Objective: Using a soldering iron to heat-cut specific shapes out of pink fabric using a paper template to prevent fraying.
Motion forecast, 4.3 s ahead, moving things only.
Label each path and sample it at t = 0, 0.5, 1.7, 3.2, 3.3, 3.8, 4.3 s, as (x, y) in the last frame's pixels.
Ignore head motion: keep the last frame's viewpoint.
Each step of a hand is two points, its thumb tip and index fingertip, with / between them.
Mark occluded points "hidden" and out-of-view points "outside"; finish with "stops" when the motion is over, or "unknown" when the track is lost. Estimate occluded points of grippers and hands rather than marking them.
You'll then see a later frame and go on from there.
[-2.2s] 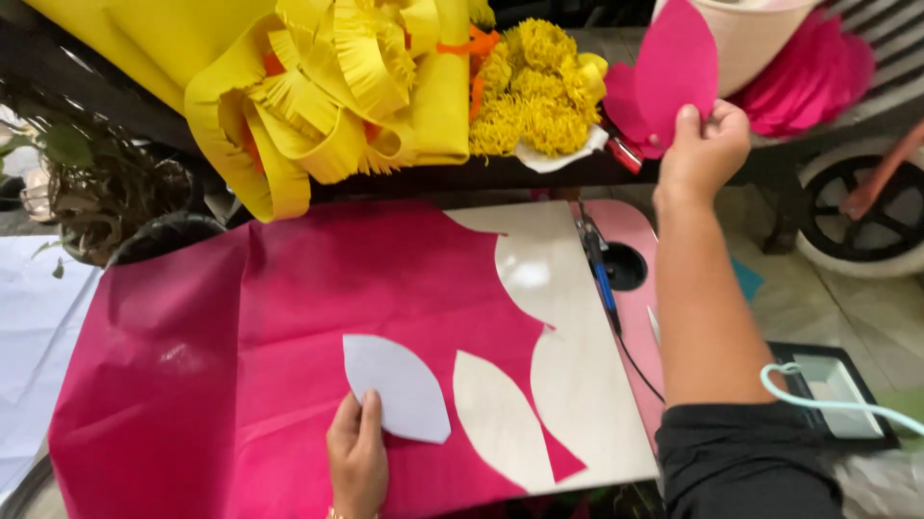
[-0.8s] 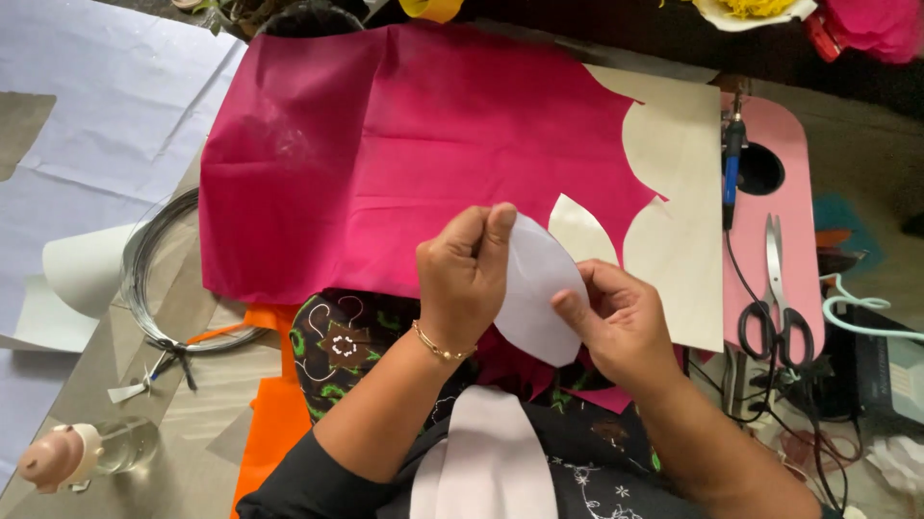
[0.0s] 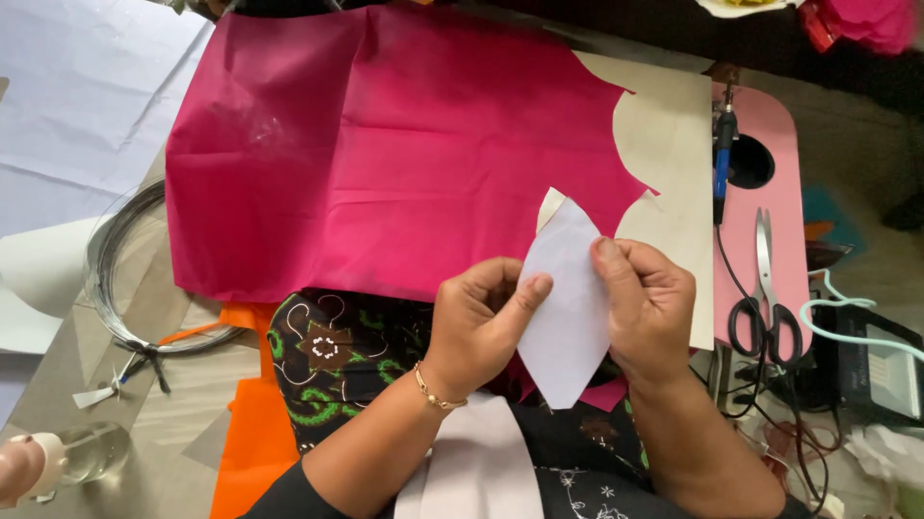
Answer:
white petal-shaped paper template: (564, 303) (561, 311) (672, 335) (573, 236) (577, 237) stops
large pink fabric sheet: (378, 156) (378, 156) (390, 193) (417, 167) stops
left hand: (546, 279)/(541, 297) (535, 294)/(531, 312) (486, 330)/(485, 283) (551, 234)/(534, 239) (554, 235)/(539, 241) (561, 238)/(539, 250) (561, 247)/(571, 194)
right hand: (605, 244)/(591, 270) (588, 237)/(588, 256) (689, 313)/(693, 289) (613, 290)/(623, 261) (614, 290)/(623, 260) (624, 294)/(617, 263) (617, 294)/(613, 268)

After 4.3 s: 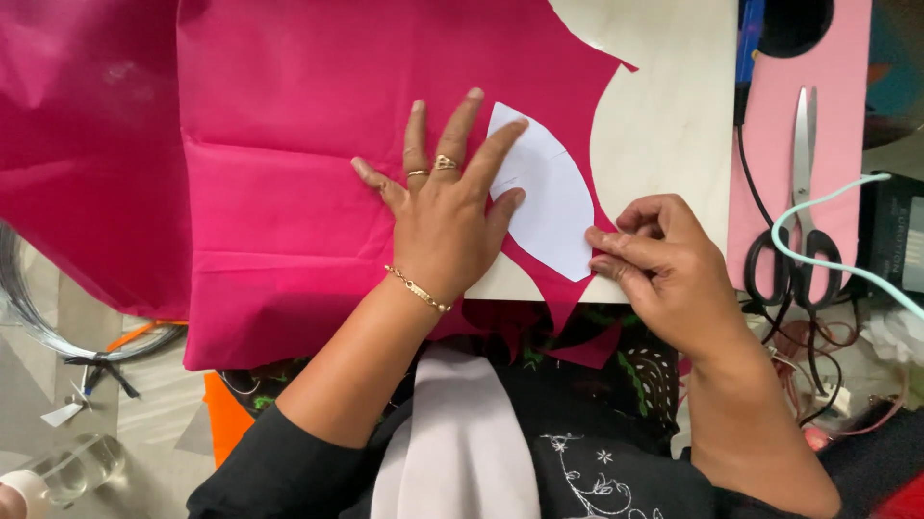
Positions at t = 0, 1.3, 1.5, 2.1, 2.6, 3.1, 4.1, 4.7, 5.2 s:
white petal-shaped paper template: (541, 192) (542, 198) (541, 199) (541, 201) (542, 203) (542, 206) (542, 204) (546, 207) (546, 212)
left hand: (518, 200)/(521, 125) (506, 195)/(516, 140) (507, 195)/(517, 142) (507, 198)/(519, 145) (509, 201)/(519, 145) (511, 204)/(520, 147) (509, 201)/(522, 145) (548, 230)/(524, 152) (543, 255)/(518, 162)
right hand: (596, 260)/(589, 227) (589, 275)/(581, 248) (587, 286)/(575, 260) (586, 288)/(584, 258) (582, 286)/(579, 259) (583, 287)/(579, 260) (580, 279)/(580, 247) (574, 280)/(573, 258) (716, 77)/(721, 62)

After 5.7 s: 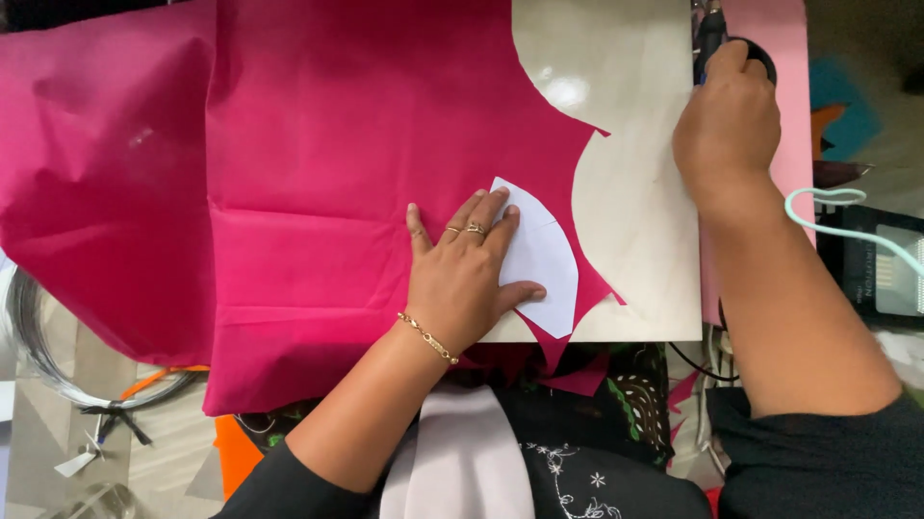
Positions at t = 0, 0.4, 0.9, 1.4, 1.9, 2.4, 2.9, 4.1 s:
white petal-shaped paper template: (534, 257) (535, 255) (536, 260) (529, 215) (529, 204) stops
blue and black soldering iron: (710, 37) (727, 126) (726, 338) (693, 325) (687, 201) (619, 157) (598, 146) (610, 132)
left hand: (539, 295)/(511, 215) (541, 293)/(511, 211) (541, 290)/(515, 213) (532, 241)/(512, 168) (533, 234)/(512, 155) (531, 239)/(505, 150) stops
right hand: (714, 93)/(728, 67) (738, 135)/(718, 113) (706, 371)/(712, 348) (682, 379)/(687, 309) (653, 182)/(680, 168) (580, 154)/(600, 139) (568, 149)/(586, 139) (582, 139)/(595, 128)

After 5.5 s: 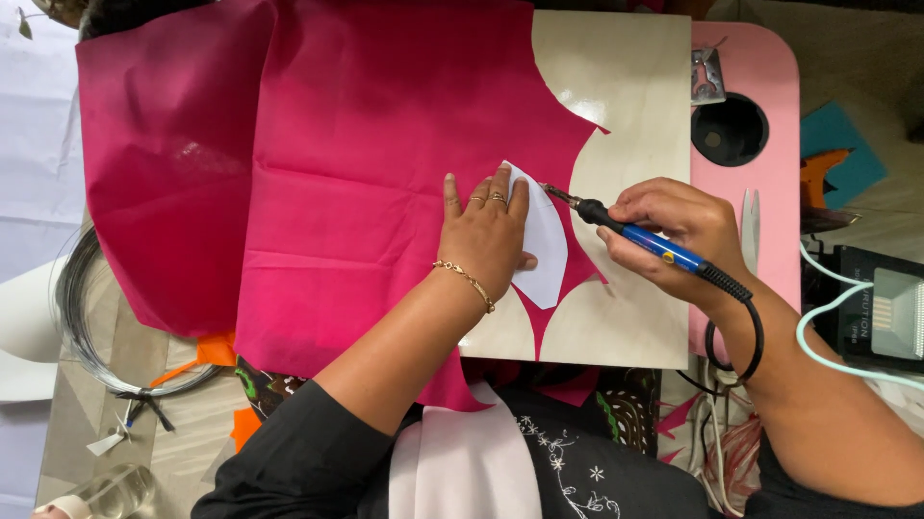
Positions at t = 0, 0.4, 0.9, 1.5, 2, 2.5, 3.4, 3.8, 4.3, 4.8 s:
blue and black soldering iron: (628, 232) (631, 246) (634, 263) (628, 263) (632, 278) (630, 282) (629, 298) (628, 308) (624, 319) (620, 330)
left hand: (530, 263)/(520, 185) (530, 262)/(524, 185) (530, 263)/(536, 192) (527, 262)/(536, 194) (526, 260)/(542, 204) (525, 257)/(541, 205) (539, 278)/(555, 220) (539, 278)/(554, 221) (544, 286)/(554, 220) (545, 288)/(554, 220)
right hand: (600, 225)/(613, 218) (602, 240)/(615, 233) (605, 258)/(618, 251) (597, 252)/(613, 247) (605, 269)/(618, 264) (602, 272)/(619, 267) (602, 287)/(618, 282) (601, 294)/(618, 292) (599, 303)/(615, 304) (593, 316)/(611, 316)

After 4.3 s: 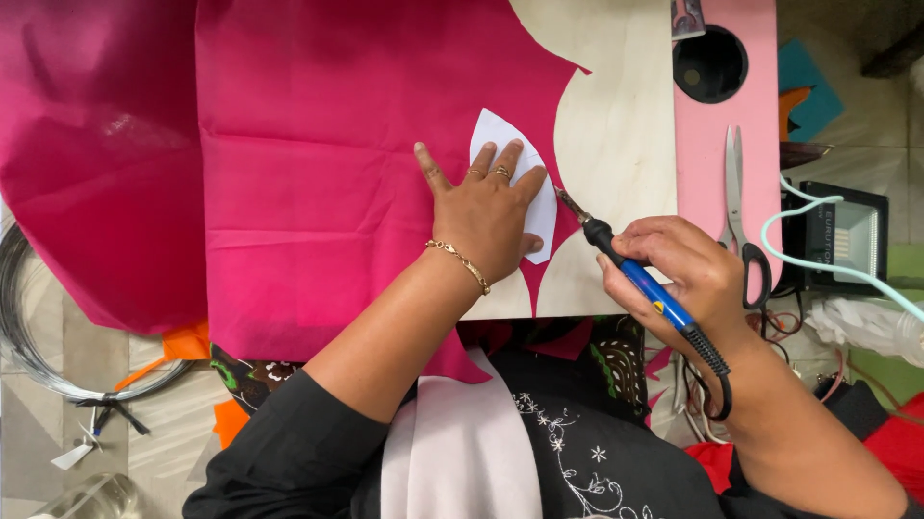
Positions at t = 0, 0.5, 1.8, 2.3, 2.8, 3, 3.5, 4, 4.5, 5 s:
blue and black soldering iron: (625, 265) (621, 277) (610, 308) (600, 319) (594, 331) (593, 335) (590, 350) (587, 359) (585, 364) (596, 379)
right hand: (598, 252)/(615, 251) (593, 265)/(612, 264) (587, 291)/(600, 294) (582, 296)/(594, 308) (575, 307)/(586, 319) (574, 313)/(585, 325) (570, 333)/(583, 338) (569, 343)/(581, 344) (567, 349)/(581, 349) (574, 365)/(591, 362)

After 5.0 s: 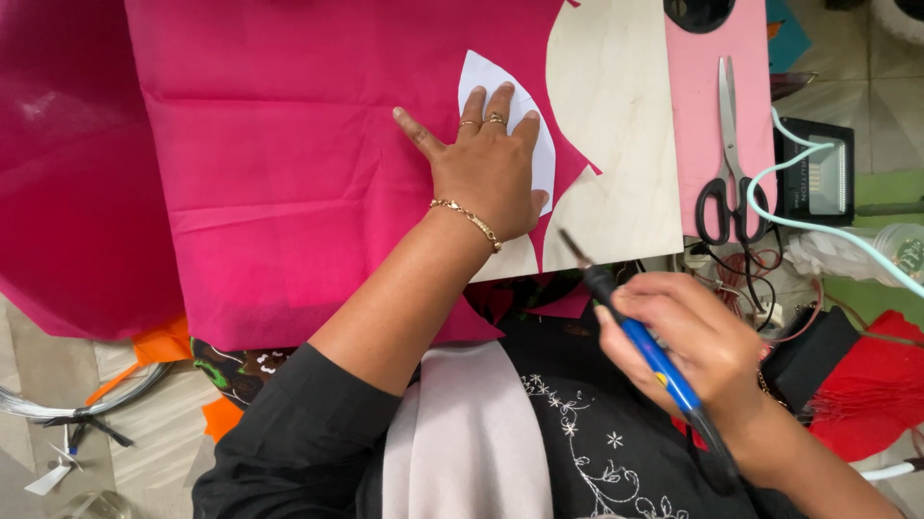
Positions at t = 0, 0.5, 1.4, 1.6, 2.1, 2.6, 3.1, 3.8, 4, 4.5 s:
white petal-shaped paper template: (511, 131) (513, 133) (516, 131) (516, 131) (516, 134) (517, 145) (518, 141) (521, 144) stops
blue and black soldering iron: (627, 321) (654, 153) (654, 104) (662, 94) (719, 172) (587, 238) (527, 193) (513, 179) (511, 176) (514, 152)
left hand: (542, 200)/(530, 120) (547, 202)/(531, 119) (539, 198)/(531, 118) (540, 196)/(532, 117) (487, 148)/(518, 126) (453, 112)/(475, 100) (477, 109)/(488, 114) (489, 103)/(498, 107) stops
right hand: (602, 310)/(620, 305) (579, 163)/(638, 131) (584, 129)/(645, 73) (593, 117)/(653, 62) (679, 136)/(699, 141) (561, 219)/(584, 222) (501, 174)/(523, 178) (486, 165)/(506, 164) (487, 160)/(505, 160) (487, 145)/(503, 144)

